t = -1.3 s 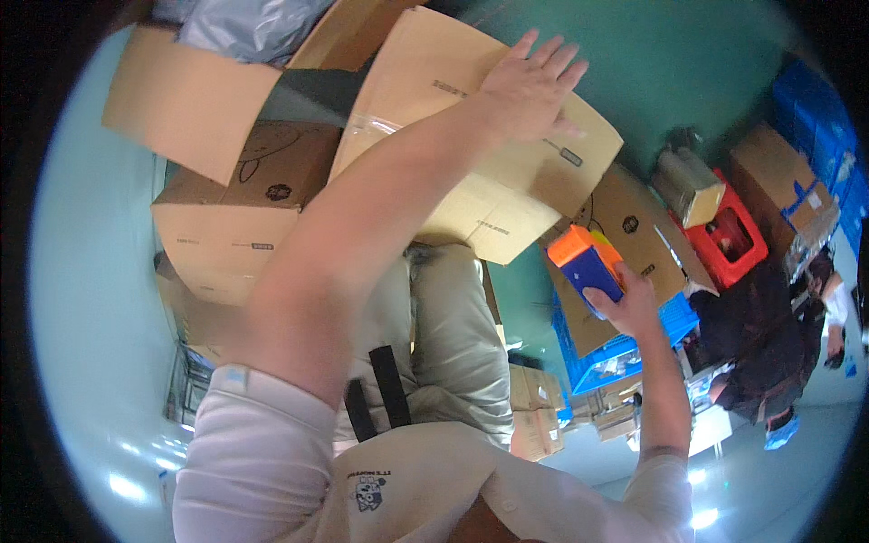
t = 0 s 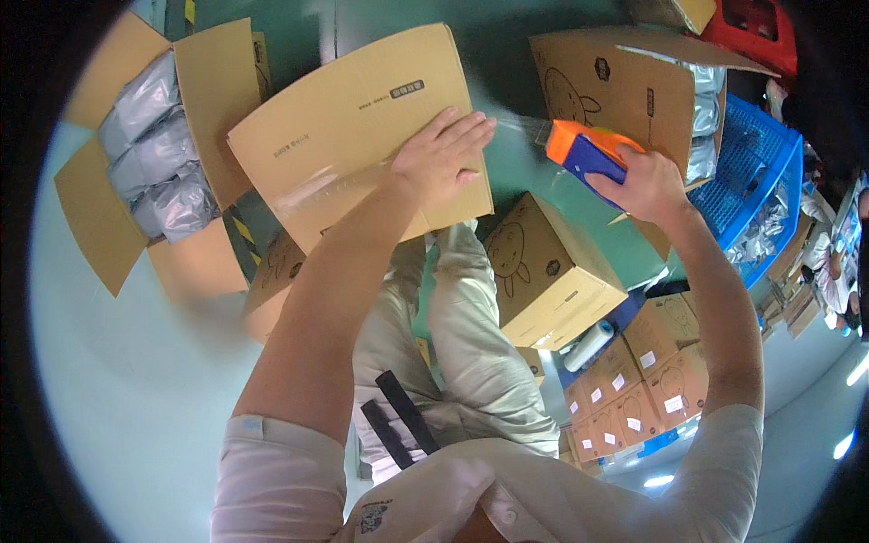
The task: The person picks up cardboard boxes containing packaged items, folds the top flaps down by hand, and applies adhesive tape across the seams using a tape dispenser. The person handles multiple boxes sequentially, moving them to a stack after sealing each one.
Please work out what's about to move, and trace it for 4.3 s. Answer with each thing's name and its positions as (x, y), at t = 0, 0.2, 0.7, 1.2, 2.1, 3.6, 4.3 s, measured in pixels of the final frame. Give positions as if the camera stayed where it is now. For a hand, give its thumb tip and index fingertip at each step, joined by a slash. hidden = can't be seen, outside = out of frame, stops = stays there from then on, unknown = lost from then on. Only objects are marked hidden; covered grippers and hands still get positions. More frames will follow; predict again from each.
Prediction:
orange and blue tape dispenser: (593, 156) (585, 138) (538, 105) (576, 146) (530, 226) (671, 242) (726, 205)
cardboard box with rabbit print: (631, 109) (631, 109) (631, 109) (631, 109) (631, 109) (667, 122) (657, 103)
left hand: (475, 174)/(489, 132) (477, 172)/(493, 131) (480, 173)/(490, 128) (495, 159)/(502, 110) (478, 130)/(471, 109) (650, 215)/(657, 141) (659, 140)/(674, 135)
right hand: (590, 172)/(616, 153) (584, 158)/(616, 151) (531, 121)/(563, 116) (572, 166)/(607, 164) (520, 232)/(544, 242) (687, 245)/(666, 232) (734, 210)/(716, 211)

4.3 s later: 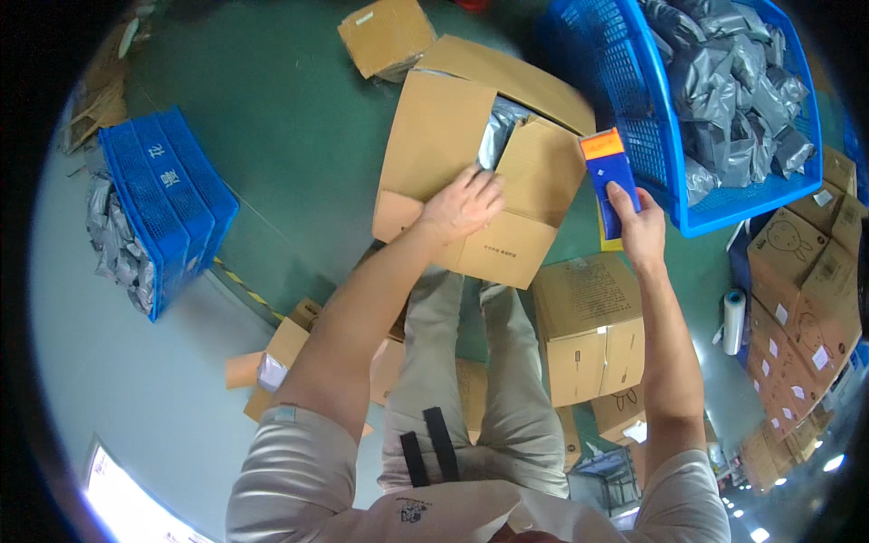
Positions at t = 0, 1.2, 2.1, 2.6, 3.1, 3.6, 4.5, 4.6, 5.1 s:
orange and blue tape dispenser: (610, 181) (493, 227) (479, 248) (541, 131) (466, 63) (491, 48) (520, 223) (520, 221) (479, 210)
cardboard box with rabbit print: (482, 163) (483, 154) (459, 185) (467, 192) (472, 191) (479, 188) (480, 179) stops
left hand: (484, 219)/(492, 196) (463, 39)/(445, 45) (462, 203)/(492, 145) (461, 201)/(475, 177) (461, 196)/(470, 184) (459, 194)/(469, 184) (472, 204)/(488, 208) (474, 203)/(488, 207) (322, 174)/(333, 183)
right hand: (613, 184)/(615, 194) (493, 247)/(505, 241) (479, 273)/(499, 248) (535, 163)/(556, 148) (454, 75)/(487, 71) (479, 66)/(504, 63) (531, 242)/(541, 220) (529, 241)/(538, 219) (491, 229)/(507, 211)

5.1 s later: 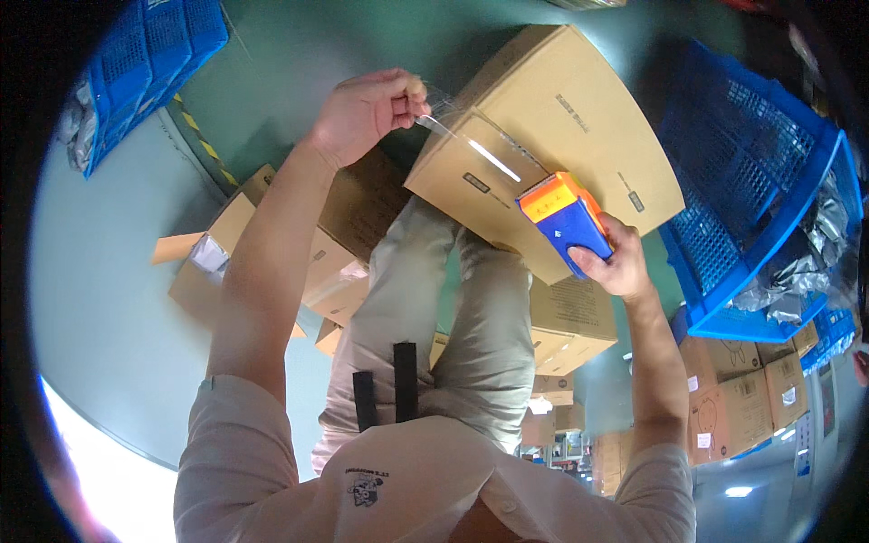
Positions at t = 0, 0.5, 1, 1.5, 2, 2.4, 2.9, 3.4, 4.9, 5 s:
orange and blue tape dispenser: (566, 223) (570, 224) (576, 230) (574, 228) (570, 226) (560, 215) (613, 265) (643, 310) (572, 320) (557, 329)
left hand: (405, 71)/(415, 93) (371, 23)/(367, 34) (474, 79)/(432, 67) (463, 58)/(444, 62) (494, 37)/(490, 64) (569, 64)/(555, 21) (626, 142)/(628, 100) (623, 135)/(630, 97) (588, 255)/(602, 250) (571, 262)/(591, 257)
right hand: (572, 257)/(591, 241) (574, 254)/(595, 241) (579, 260)/(597, 237) (577, 260)/(597, 241) (576, 255)/(595, 241) (566, 245)/(587, 233) (617, 289)/(631, 277) (643, 321)/(654, 318) (569, 330)/(562, 337) (552, 339)/(547, 343)

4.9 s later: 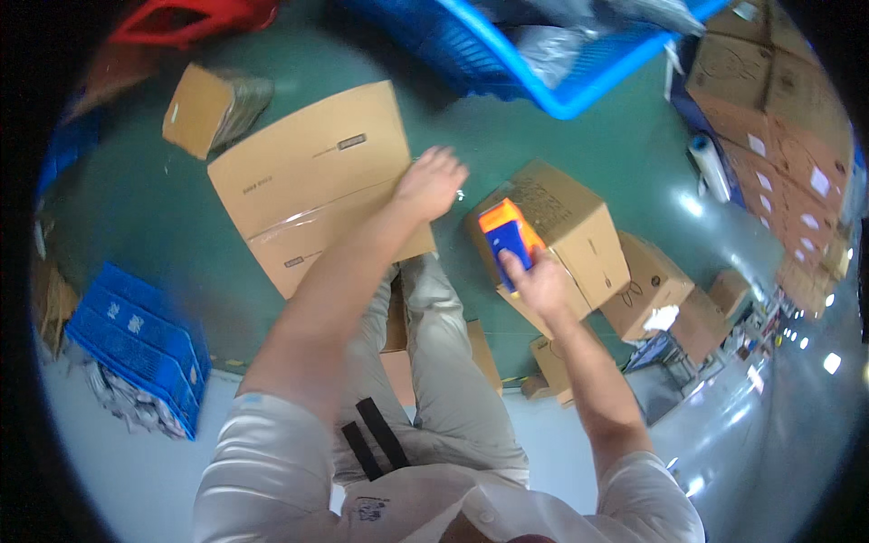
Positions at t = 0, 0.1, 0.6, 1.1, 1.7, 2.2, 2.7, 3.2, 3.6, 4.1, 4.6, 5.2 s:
orange and blue tape dispenser: (509, 242) (509, 263) (551, 299) (228, 161) (137, 368) (210, 440) (267, 457) (285, 465) (262, 462) (267, 453) stops
left hand: (451, 187)/(460, 169) (431, 211)/(440, 188) (314, 412)/(318, 406) (372, 415)/(376, 407) (253, 449)/(255, 437) (268, 387)/(271, 374) (195, 488)/(191, 478) (177, 485)/(174, 474) (164, 479)/(162, 466) (169, 467)/(169, 452) (184, 460)/(184, 446) (263, 474)/(259, 462)
right hand: (503, 255)/(531, 262) (503, 277)/(527, 280) (548, 311)/(576, 298) (199, 207)/(237, 115) (147, 385)/(132, 352) (227, 443)/(213, 430) (268, 458)/(260, 455) (283, 471)/(280, 461) (265, 462)/(262, 456) (265, 458)/(260, 451) (260, 459)/(255, 454) (266, 455)/(268, 447)

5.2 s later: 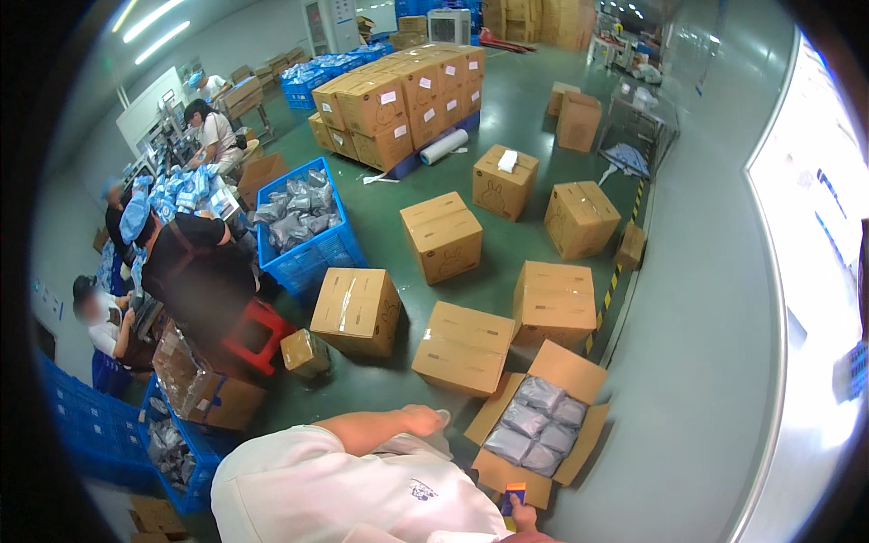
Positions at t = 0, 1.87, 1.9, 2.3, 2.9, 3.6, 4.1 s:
orange and blue tape dispenser: (513, 498) (495, 501) (499, 493) (522, 452) (525, 452) (556, 439) (558, 442)
cardboard box of gray packets: (536, 425) (552, 415) (554, 416) (565, 405) (547, 419) (540, 419) (547, 427)
left hand: (439, 425)/(434, 425) (504, 374)/(508, 368) (503, 373)/(508, 367) (536, 349)/(537, 346) (498, 420)/(525, 410) (508, 419)/(521, 394) (500, 430)/(491, 427)
right hand: (513, 494)/(522, 498) (495, 498)/(488, 504) (497, 491)/(493, 498) (517, 448)/(514, 464) (520, 448)/(515, 466) (542, 436)/(557, 444) (539, 440)/(558, 446)

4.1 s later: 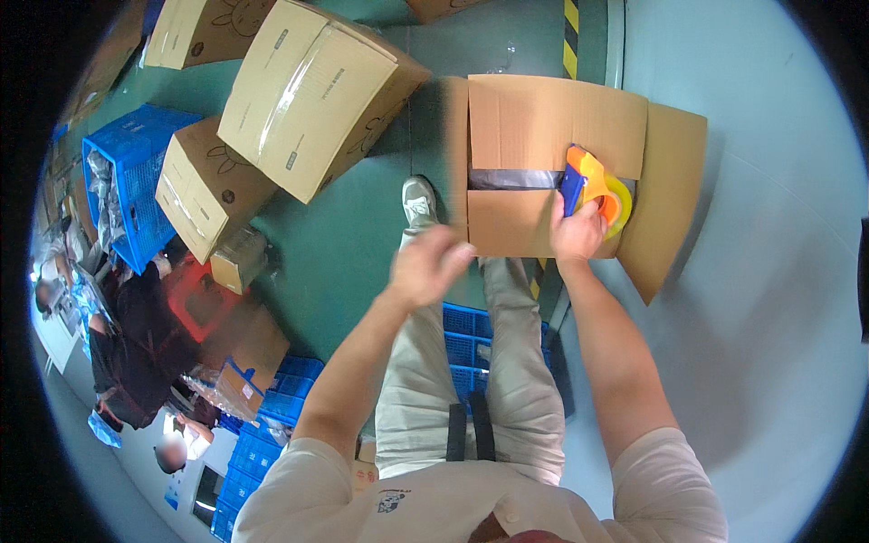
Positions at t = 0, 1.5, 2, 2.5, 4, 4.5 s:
orange and blue tape dispenser: (592, 191) (565, 194) (636, 214) (634, 164) (541, 221) (540, 214)
cardboard box of gray packets: (559, 174) (534, 158) (526, 153) (539, 162) (540, 152) (540, 152)
left hand: (466, 251)/(450, 239) (527, 164)/(567, 121) (523, 168)/(570, 139) (529, 168)/(568, 137) (555, 170)/(550, 181) (557, 156)/(552, 160)
right hand: (555, 200)/(595, 200) (532, 205)/(561, 199) (601, 200)/(625, 214) (626, 168)/(639, 177) (537, 233)/(544, 224) (536, 229)/(544, 220)

